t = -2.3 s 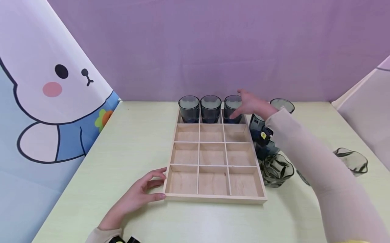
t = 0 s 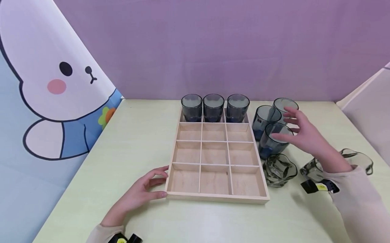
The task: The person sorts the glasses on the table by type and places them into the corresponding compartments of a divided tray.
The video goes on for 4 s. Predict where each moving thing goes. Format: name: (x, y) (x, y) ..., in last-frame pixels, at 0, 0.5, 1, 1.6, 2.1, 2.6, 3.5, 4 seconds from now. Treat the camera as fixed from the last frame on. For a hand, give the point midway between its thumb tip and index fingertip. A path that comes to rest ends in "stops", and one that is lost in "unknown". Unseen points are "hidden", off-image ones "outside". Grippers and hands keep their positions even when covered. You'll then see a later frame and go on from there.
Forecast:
tall blue-gray glass: (275, 141) (275, 141) (276, 141) (279, 138) (281, 133) (278, 128) (249, 127) (236, 127)
right hand: (279, 120) (277, 130) (276, 132) (276, 129) (279, 123) (276, 118) (244, 117) (231, 118)

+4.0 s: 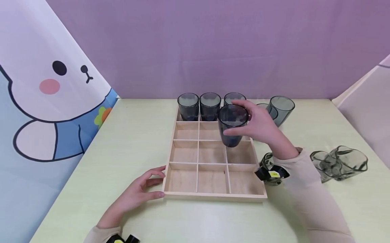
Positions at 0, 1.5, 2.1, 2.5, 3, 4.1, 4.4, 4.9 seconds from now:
tall blue-gray glass: (233, 126) (195, 118) (188, 121) (188, 123) stops
right hand: (227, 116) (190, 108) (183, 111) (183, 115) (182, 117) (187, 117) (192, 114) (208, 109)

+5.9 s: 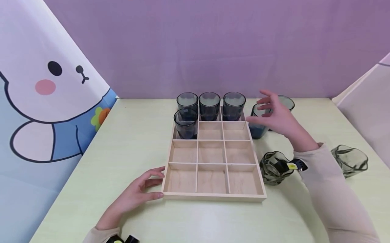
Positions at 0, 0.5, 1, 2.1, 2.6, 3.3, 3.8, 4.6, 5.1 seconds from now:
tall blue-gray glass: (262, 121) (262, 121) (262, 121) (262, 121) (262, 119) (263, 120) (263, 116) (257, 112) (242, 115)
right hand: (253, 103) (274, 102) (273, 108) (262, 107) (262, 109) (261, 110) (262, 106) (258, 101) (244, 105)

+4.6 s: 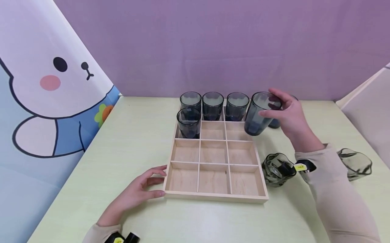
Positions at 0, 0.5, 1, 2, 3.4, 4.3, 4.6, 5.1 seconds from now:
tall blue-gray glass: (261, 113) (246, 115) (236, 118) (219, 120) (216, 124) stops
right hand: (263, 102) (248, 105) (237, 106) (218, 108) (214, 117) (232, 106) (241, 104) (262, 95)

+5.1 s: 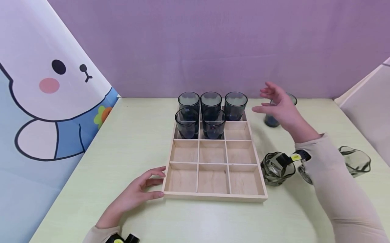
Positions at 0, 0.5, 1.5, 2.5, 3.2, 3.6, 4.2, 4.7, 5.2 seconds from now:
tall blue-gray glass: (280, 110) (280, 110) (280, 110) (278, 109) (281, 109) (281, 106) (276, 106) (272, 107) (266, 111)
right hand: (259, 94) (278, 92) (286, 95) (282, 97) (283, 96) (282, 93) (276, 94) (273, 95) (266, 99)

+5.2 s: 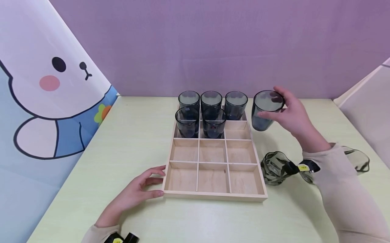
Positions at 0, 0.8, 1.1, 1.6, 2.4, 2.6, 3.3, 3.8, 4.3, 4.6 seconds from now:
tall blue-gray glass: (266, 111) (253, 116) (250, 118) (245, 121) (243, 123) stops
right hand: (267, 99) (253, 106) (249, 107) (245, 110) (241, 117) (241, 116) (244, 116) (255, 120) (264, 137) (266, 144)

